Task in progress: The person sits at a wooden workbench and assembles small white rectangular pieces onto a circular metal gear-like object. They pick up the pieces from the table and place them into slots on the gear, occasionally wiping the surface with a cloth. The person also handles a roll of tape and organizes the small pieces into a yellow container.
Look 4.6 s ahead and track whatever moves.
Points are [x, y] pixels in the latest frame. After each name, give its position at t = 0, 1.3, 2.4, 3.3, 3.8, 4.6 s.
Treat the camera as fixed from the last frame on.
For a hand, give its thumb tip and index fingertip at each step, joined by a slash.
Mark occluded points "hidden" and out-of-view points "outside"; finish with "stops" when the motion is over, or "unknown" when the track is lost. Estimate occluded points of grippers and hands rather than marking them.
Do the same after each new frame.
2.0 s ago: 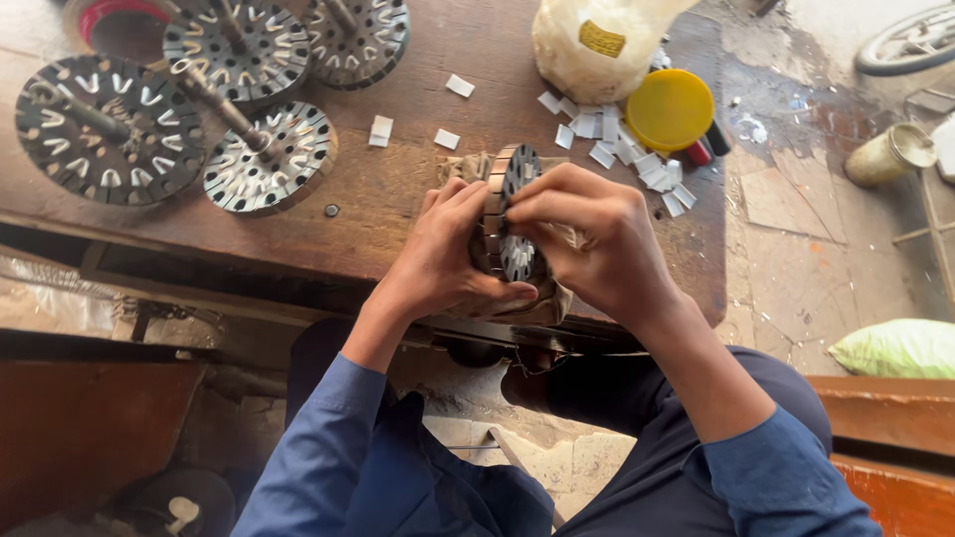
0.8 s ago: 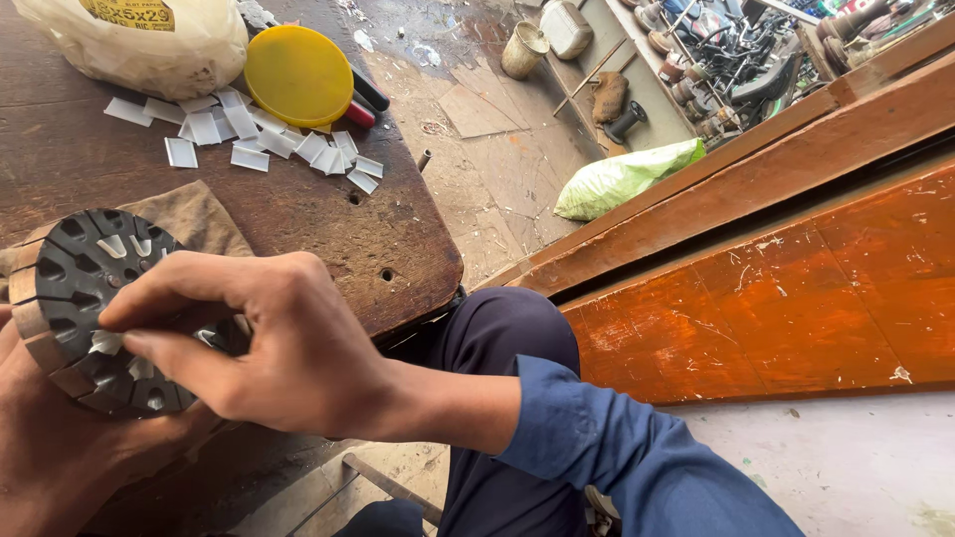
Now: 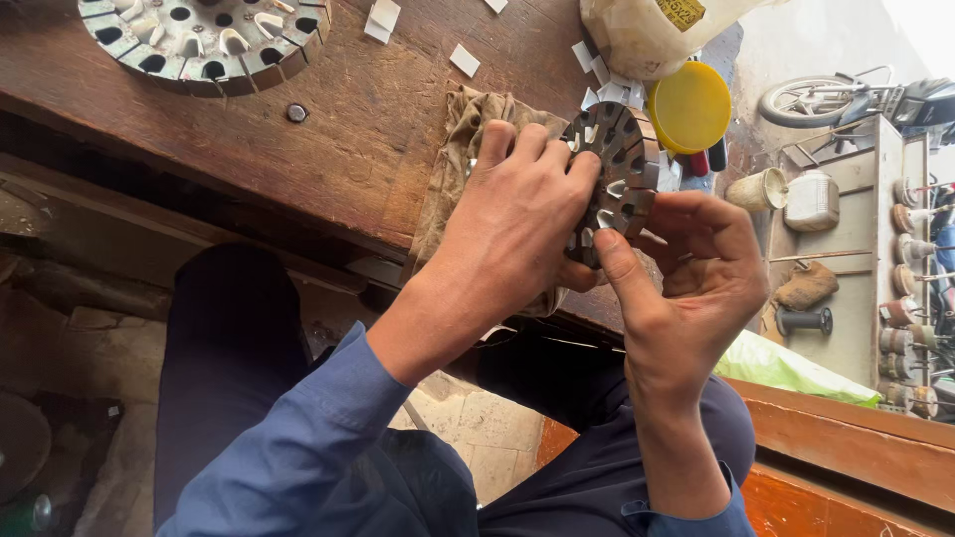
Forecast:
round slotted metal stator with shaft: [612, 182] [667, 242] [667, 242] [620, 208] [612, 212] [610, 205]
small white rectangular piece: hidden [651, 141] [811, 299] [642, 202] [614, 213] [613, 222]
left hand: [582, 280]/[574, 177] [557, 268]/[524, 81] [735, 294]/[723, 258] [606, 302]/[627, 102] [587, 307]/[658, 110] [587, 305]/[650, 102]
right hand: [603, 227]/[659, 197] [667, 138]/[680, 116] [817, 345]/[855, 354] [639, 207]/[657, 195] [608, 223]/[623, 215] [607, 238]/[617, 228]

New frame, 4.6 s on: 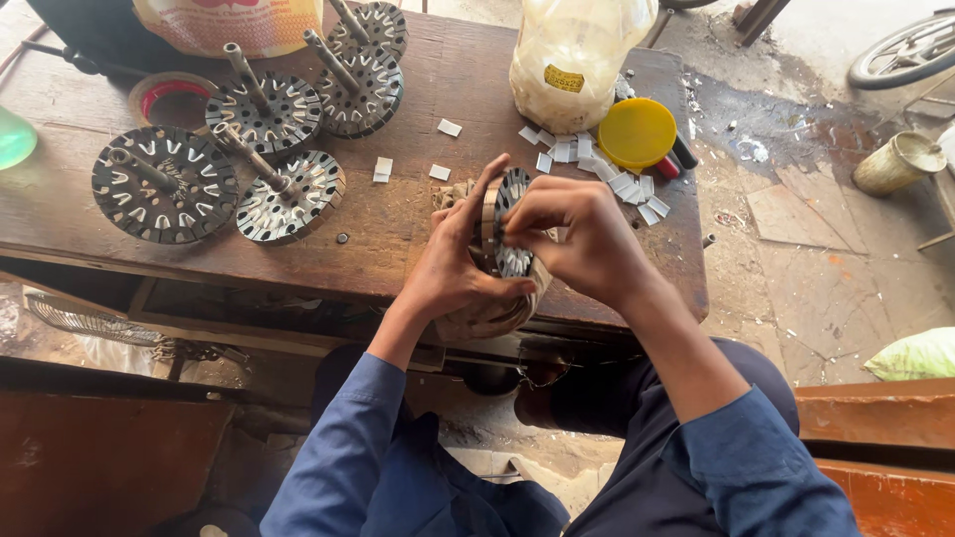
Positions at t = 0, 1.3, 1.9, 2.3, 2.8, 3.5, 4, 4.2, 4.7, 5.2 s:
round slotted metal stator with shaft: [506, 222] [503, 211] [517, 205] [520, 210] [511, 220] [508, 215] [518, 228] stops
small white rectangular piece: hidden hidden hidden hidden hidden [599, 165] [587, 167] [597, 166] [551, 169] [501, 226]
left hand: [535, 296]/[500, 156] [523, 286]/[499, 154] [522, 281]/[507, 152] [527, 285]/[506, 152] [534, 288]/[496, 155] [530, 273]/[489, 154] [484, 278]/[419, 172] [471, 305]/[410, 190] [470, 250]/[433, 188] [496, 242]/[504, 210]
right hand: [509, 243]/[506, 233] [519, 225]/[516, 216] [510, 253]/[512, 240] [504, 267]/[510, 235] [645, 169]/[637, 151] [602, 171]/[611, 161] [592, 169]/[598, 160] [599, 164]/[603, 155] [565, 182]/[561, 172] [515, 253]/[520, 237]

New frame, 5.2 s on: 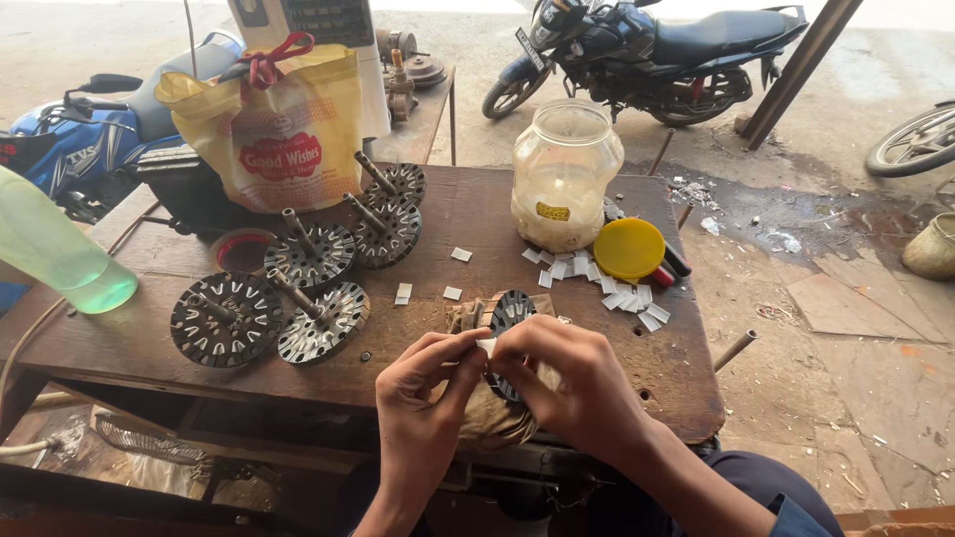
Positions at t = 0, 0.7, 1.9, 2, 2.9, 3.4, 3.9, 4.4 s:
round slotted metal stator with shaft: [510, 325] [510, 325] [510, 325] [510, 325] [515, 344] [508, 338] stops
small white rectangular piece: [486, 346] [492, 371] [499, 358] [500, 359] [518, 311] [515, 310] [495, 339] [491, 347]
left hand: [485, 360]/[489, 332] [485, 369]/[487, 345] [504, 379]/[494, 369] [501, 366]/[491, 361] [505, 382]/[470, 314] [516, 398]/[502, 320] [524, 400]/[500, 321] [525, 408]/[498, 318]
right hand: [500, 368]/[501, 354] [497, 381]/[479, 367] [518, 383]/[517, 374] [519, 378]/[514, 368] [526, 319]/[524, 311] [521, 313]/[518, 305] [497, 339]/[494, 332] [502, 352]/[495, 348]

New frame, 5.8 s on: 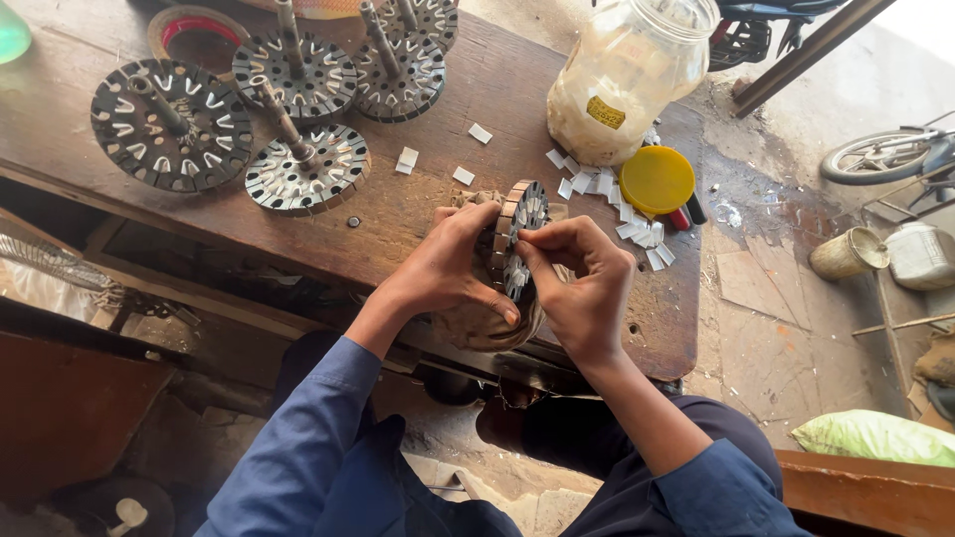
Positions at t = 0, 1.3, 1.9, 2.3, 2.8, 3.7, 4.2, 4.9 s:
round slotted metal stator with shaft: [518, 240] [563, 229] [570, 233] [577, 234] [561, 231] [519, 223] stops
small white rectangular piece: [518, 239] hidden hidden hidden hidden [476, 132] [477, 120] [477, 120]
left hand: [514, 318]/[507, 223] [578, 291]/[563, 220] [577, 305]/[564, 213] [572, 308]/[561, 215] [561, 294]/[555, 207] [534, 249]/[505, 212] [538, 248]/[507, 214] [544, 252]/[514, 205]
right hand: [522, 243]/[530, 238] [577, 259]/[612, 215] [602, 229]/[606, 205] [598, 227]/[609, 223] [586, 220]/[595, 220] [515, 78]/[515, 55] [585, 188]/[571, 175] [570, 212]/[568, 193]

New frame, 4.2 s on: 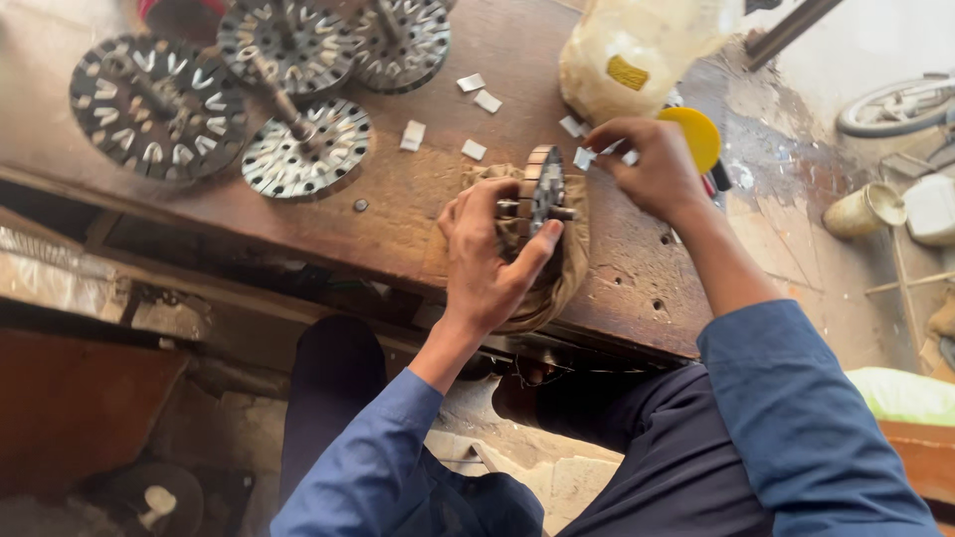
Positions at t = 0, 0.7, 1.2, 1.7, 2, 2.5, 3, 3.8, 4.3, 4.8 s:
round slotted metal stator with shaft: [542, 201] [540, 206] [563, 231] [563, 231] [563, 231] [563, 231] [563, 231] [549, 230] [545, 231] [546, 222]
small white rectangular piece: [583, 157] [587, 164] [583, 173] [577, 188] [578, 178] [562, 184] [566, 216] [569, 223] [543, 247] [551, 233]
left hand: [554, 230]/[519, 193] [561, 235]/[526, 183] [569, 225]/[557, 208] [572, 197]/[567, 182] [571, 201]/[563, 182] [538, 194]/[544, 182] [553, 222]/[548, 183] [564, 314]/[550, 181] [563, 315]/[549, 179] [574, 302]/[547, 180]
right hand: [599, 159]/[583, 145] [582, 185]/[580, 164] [577, 192]/[568, 186] [578, 221]/[574, 207] [585, 197]/[583, 183] [579, 217]/[571, 199] [570, 229]/[571, 221] [577, 237]/[579, 224] [546, 256]/[549, 249] [556, 244]/[552, 231]

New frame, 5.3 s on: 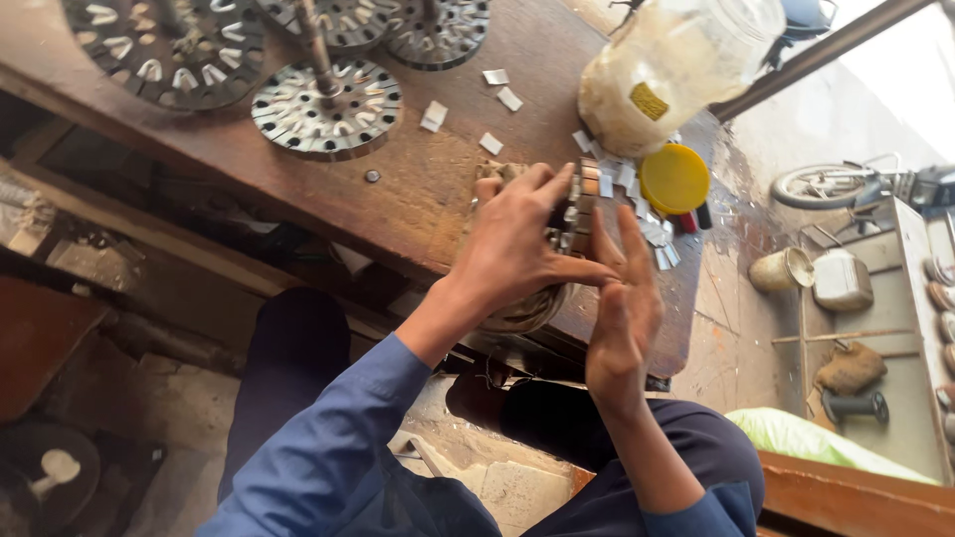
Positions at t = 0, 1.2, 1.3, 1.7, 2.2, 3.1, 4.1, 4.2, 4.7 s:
round slotted metal stator with shaft: [579, 206] [618, 219] [616, 220] [609, 228] [585, 223] [567, 209] [562, 206] [562, 208] [557, 200]
left hand: [609, 289]/[571, 170] [603, 256]/[621, 194] [601, 260]/[616, 190] [602, 264]/[587, 221] [583, 252]/[566, 208] [567, 250]/[545, 188] [559, 245]/[555, 178] [555, 247]/[553, 179] [555, 241]/[547, 196]
right hand: [624, 279]/[633, 207] [631, 222]/[656, 204] [632, 221]/[660, 209] [626, 225]/[658, 230] [606, 219]/[635, 228] [585, 211]/[613, 201] [582, 210]/[601, 216] [584, 207]/[604, 211] [563, 216]/[572, 196]

